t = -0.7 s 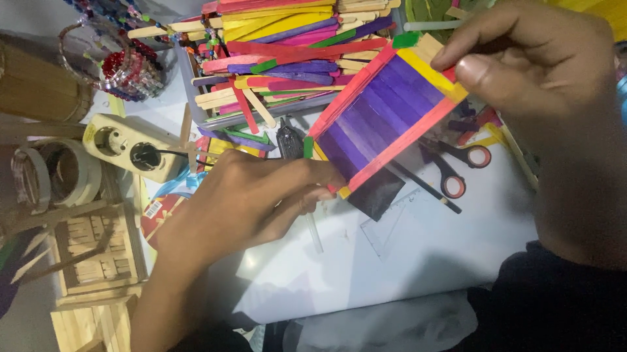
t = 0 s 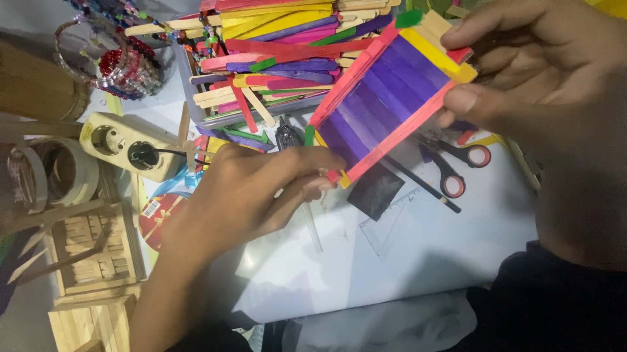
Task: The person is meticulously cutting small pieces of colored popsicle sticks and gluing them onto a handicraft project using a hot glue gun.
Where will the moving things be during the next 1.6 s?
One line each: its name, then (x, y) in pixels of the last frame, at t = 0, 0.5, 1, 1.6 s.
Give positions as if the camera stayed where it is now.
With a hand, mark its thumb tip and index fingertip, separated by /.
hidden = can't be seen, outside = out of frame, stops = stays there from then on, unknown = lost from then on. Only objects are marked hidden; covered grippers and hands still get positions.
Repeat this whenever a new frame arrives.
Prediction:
purple and red popsicle stick tray: (388, 98) (367, 90) (354, 95) (340, 76)
left hand: (324, 178)/(329, 169) (278, 135)/(280, 122) (255, 127)/(259, 118) (252, 131)/(242, 120)
right hand: (443, 87)/(457, 38) (444, 90)/(473, 53) (441, 82)/(463, 63) (448, 77)/(458, 68)

